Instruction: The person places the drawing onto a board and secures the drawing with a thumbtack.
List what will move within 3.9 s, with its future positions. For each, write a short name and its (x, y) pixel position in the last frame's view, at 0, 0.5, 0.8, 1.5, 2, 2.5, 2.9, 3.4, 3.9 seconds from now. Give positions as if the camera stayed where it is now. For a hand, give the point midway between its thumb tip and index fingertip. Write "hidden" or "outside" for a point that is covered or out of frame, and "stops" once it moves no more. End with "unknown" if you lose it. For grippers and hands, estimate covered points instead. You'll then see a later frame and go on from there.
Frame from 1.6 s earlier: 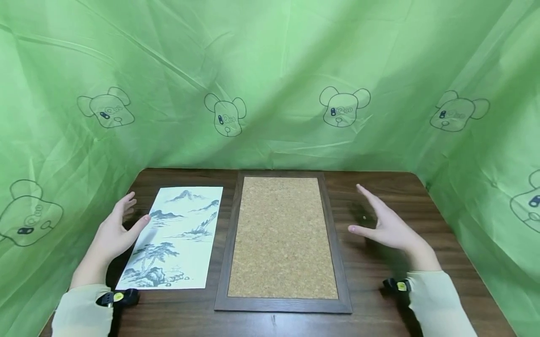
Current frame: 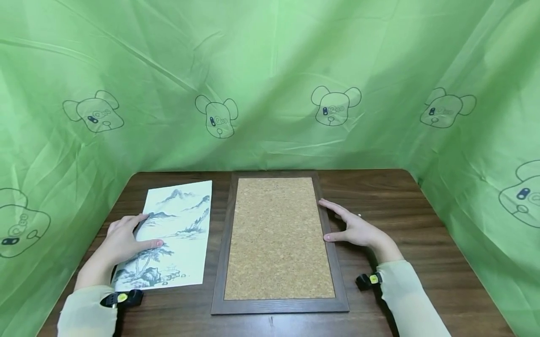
ink landscape drawing on white paper: (168, 233) (172, 228) (168, 225) (171, 222) (171, 209) (232, 219) (266, 221) (271, 224) (278, 228)
left hand: (149, 230) (148, 225) (145, 227) (147, 213) (141, 198) (200, 204) (239, 203) (237, 212) (243, 217)

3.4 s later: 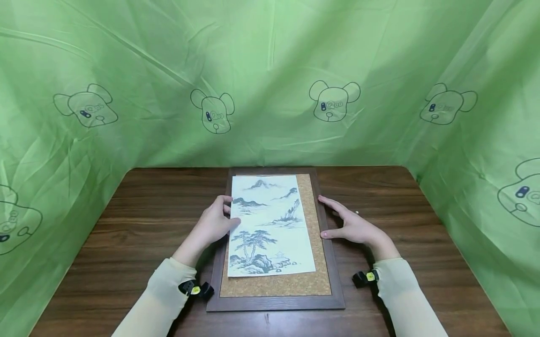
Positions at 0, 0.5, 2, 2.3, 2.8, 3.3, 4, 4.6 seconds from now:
left hand: (234, 209) (240, 214) (237, 209) (238, 207) (242, 220) (242, 221) unknown
right hand: (320, 216) (320, 216) (320, 216) (320, 216) (320, 217) (340, 207) (359, 207) (356, 213)

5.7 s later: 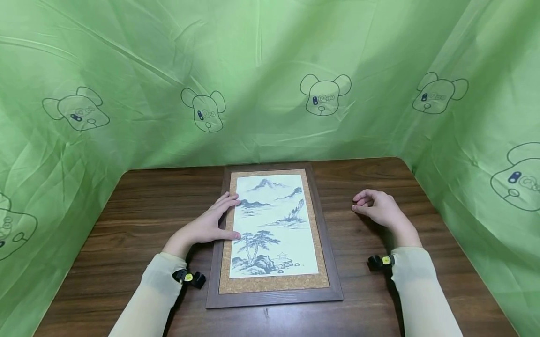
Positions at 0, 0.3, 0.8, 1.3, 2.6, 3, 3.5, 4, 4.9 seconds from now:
small thumbtack: (353, 205) (353, 206) (351, 204) (346, 195) (338, 194) (339, 195) (334, 198) (325, 196) (275, 177)
right hand: (354, 206) (354, 207) (353, 206) (348, 198) (340, 194) (342, 195) (336, 198) (325, 196) (274, 178)

